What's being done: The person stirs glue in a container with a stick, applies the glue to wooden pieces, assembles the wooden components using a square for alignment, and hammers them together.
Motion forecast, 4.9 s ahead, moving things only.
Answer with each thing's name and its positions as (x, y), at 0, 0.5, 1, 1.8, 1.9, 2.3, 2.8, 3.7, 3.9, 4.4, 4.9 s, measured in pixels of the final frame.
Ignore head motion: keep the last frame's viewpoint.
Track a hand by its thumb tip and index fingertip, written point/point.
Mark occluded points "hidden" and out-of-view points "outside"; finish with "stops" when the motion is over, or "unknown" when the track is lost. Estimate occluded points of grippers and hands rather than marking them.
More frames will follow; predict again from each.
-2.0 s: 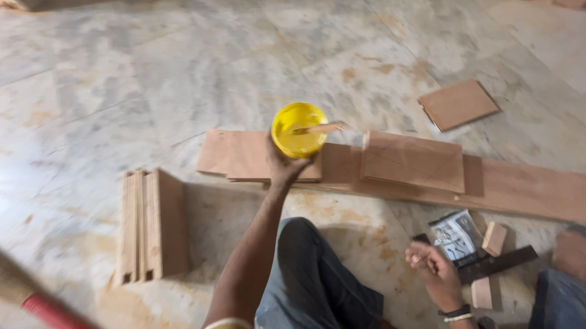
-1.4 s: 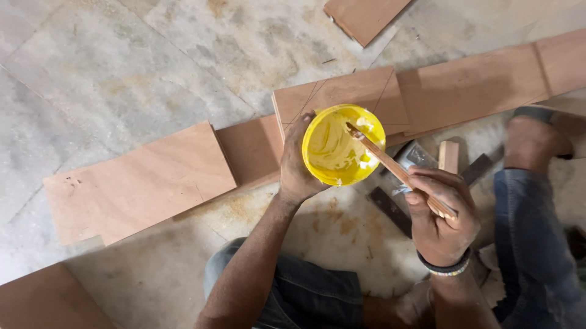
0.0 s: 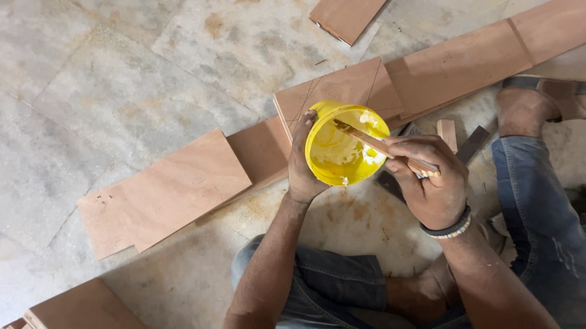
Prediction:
yellow plastic glue container: (346, 144) (345, 145) (349, 144) (343, 140) (345, 144) (161, 174) (159, 183) stops
wooden glue stick: (385, 147) (384, 156) (381, 160) (377, 176) (377, 179) (421, 162) (417, 161) (394, 185) (368, 183) (333, 173) (342, 169)
plywood panel with pencil lines: (337, 95) (337, 95) (337, 95) (337, 95) (337, 95) (337, 95) (337, 95) (289, 74) (246, 67) (241, 73) (241, 80)
left hand: (352, 168)/(308, 120) (353, 169)/(309, 121) (352, 169)/(313, 123) (351, 166)/(305, 119) (350, 171)/(304, 122) (201, 174)/(130, 189) (282, 162)/(251, 151) (247, 120)/(251, 117) (237, 125)/(240, 118) (237, 120)/(231, 116) (238, 120)/(231, 117)
right hand: (388, 160)/(394, 148) (384, 163)/(398, 152) (384, 163)/(395, 154) (411, 212)/(402, 203) (405, 214)/(392, 203) (433, 197)/(416, 197) (422, 192)/(406, 187) (401, 214)/(390, 210) (387, 215)/(378, 204) (353, 200)/(350, 186) (363, 197)/(361, 182)

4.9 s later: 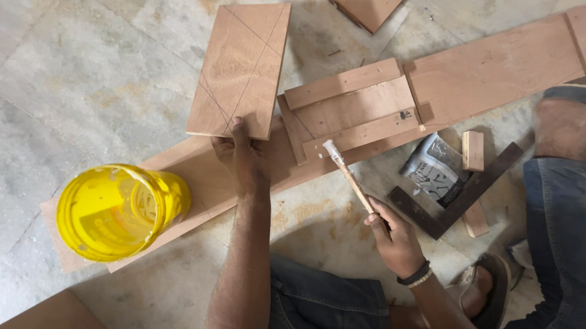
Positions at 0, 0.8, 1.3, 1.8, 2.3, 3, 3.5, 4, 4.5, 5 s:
wooden glue stick: (352, 182) (385, 168) (416, 160) (428, 156) (408, 157) (406, 103) (389, 106) (376, 115) (354, 115) (340, 118)
plywood panel with pencil lines: (240, 71) (255, 70) (259, 71) (260, 70) (257, 68) (251, 70) (253, 68) (248, 69) stops
right hand: (372, 217)/(371, 197) (399, 206)/(403, 187) (420, 198)/(427, 178) (432, 197)/(438, 174) (420, 200)/(424, 176) (417, 147)/(419, 123) (403, 152)/(402, 131) (391, 158)/(384, 135) (364, 158)/(366, 140) (354, 159)/(353, 151)

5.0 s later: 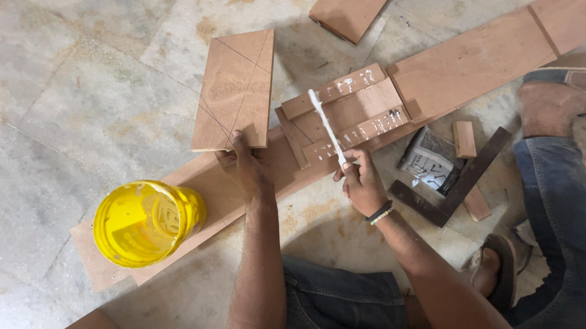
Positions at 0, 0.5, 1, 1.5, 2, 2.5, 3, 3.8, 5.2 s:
wooden glue stick: (328, 128) (311, 135) (302, 138) (318, 129) (340, 121) (352, 115) (374, 106) (391, 86) (160, 236)
plywood panel with pencil lines: (234, 90) (233, 92) (232, 93) (233, 92) (235, 92) (236, 92) (237, 92) (240, 90) (344, 120)
left hand: (236, 134)/(224, 127) (235, 135)/(223, 127) (234, 135)/(221, 128) (235, 136)/(223, 129) (237, 136)/(224, 128) (237, 135)/(225, 128) (237, 135)/(226, 128) (243, 130)/(235, 131) (295, 139)/(291, 135)
right hand: (345, 165)/(344, 158) (330, 172)/(329, 165) (323, 172)/(323, 165) (340, 162)/(339, 154) (357, 158)/(357, 150) (368, 151)/(369, 144) (386, 142)/(387, 135) (401, 134)/(409, 124) (411, 101)/(409, 97)

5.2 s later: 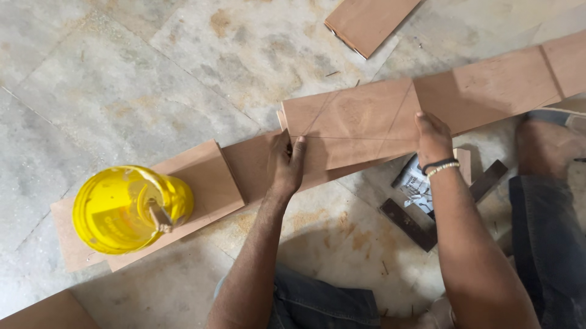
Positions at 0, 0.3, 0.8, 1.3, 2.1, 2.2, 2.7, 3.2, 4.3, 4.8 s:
plywood panel with pencil lines: (353, 123) (347, 118) (346, 120) (346, 123) (343, 134) (344, 133) (342, 133) (345, 135) (360, 135) (360, 135)
small wooden block: (464, 164) (464, 164) (464, 164) (464, 164) (464, 164) (464, 164) (464, 164) (464, 164) (464, 164) (456, 155)
left hand: (303, 135)/(299, 131) (301, 136)/(286, 125) (299, 138)/(291, 133) (304, 134)/(274, 125) (299, 179)/(279, 157) (299, 178)/(280, 156) (296, 180)/(280, 160) (302, 188)/(283, 170) (274, 169)/(262, 162) (281, 167)/(274, 160)
right hand: (420, 114)/(417, 110) (408, 104)/(403, 102) (401, 106)/(401, 107) (410, 114)/(409, 114) (391, 163)/(403, 138) (392, 163)/(402, 141) (390, 158)/(398, 141) (440, 185)/(462, 186) (428, 205)/(446, 201) (439, 166)/(459, 159)

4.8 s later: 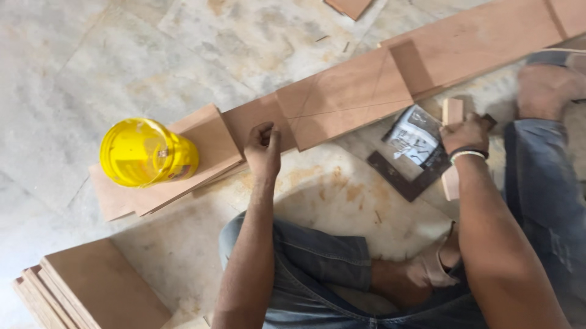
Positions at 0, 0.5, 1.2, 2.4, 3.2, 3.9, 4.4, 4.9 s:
plywood panel with pencil lines: (344, 99) (344, 99) (341, 95) (339, 94) (334, 92) stops
small wooden block: (452, 113) (341, 133) (266, 109) stops
left hand: (275, 131)/(269, 125) (311, 140)/(308, 123) (279, 124)/(263, 104) stops
right hand: (441, 130)/(463, 122) (364, 148)/(359, 129) (350, 121)/(347, 128) (392, 94)/(401, 88) (365, 107)/(370, 85) (310, 139)/(306, 128) stops

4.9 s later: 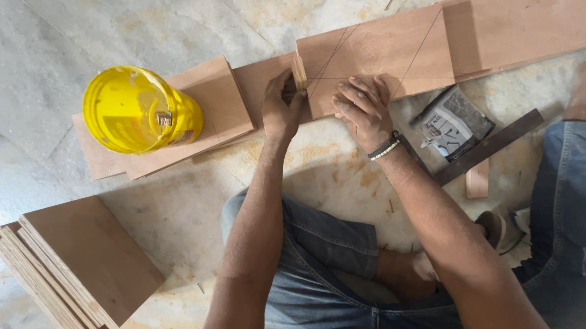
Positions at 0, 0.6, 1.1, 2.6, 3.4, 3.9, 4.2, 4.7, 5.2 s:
plywood panel with pencil lines: (375, 61) (381, 61) (385, 66) (370, 60) (398, 63) (397, 59) (392, 60) stops
small wooden block: (299, 73) (303, 78) (305, 92) (296, 67) (280, 73) (278, 84) stops
left hand: (301, 92)/(289, 68) (304, 98)/(296, 73) (305, 109)/(301, 85) (298, 87)/(292, 62) (296, 80)/(283, 79) (300, 102)/(301, 122) (321, 106)/(316, 126) (368, 123)/(354, 135) (383, 142)/(361, 149)
right hand: (338, 114)/(335, 101) (340, 114)/(337, 102) (342, 114)/(338, 103) (336, 115)/(332, 102) (383, 112)/(388, 89) (438, 95)/(447, 78) (442, 132)/(444, 127) (440, 130)/(455, 112) (443, 122)/(449, 115)

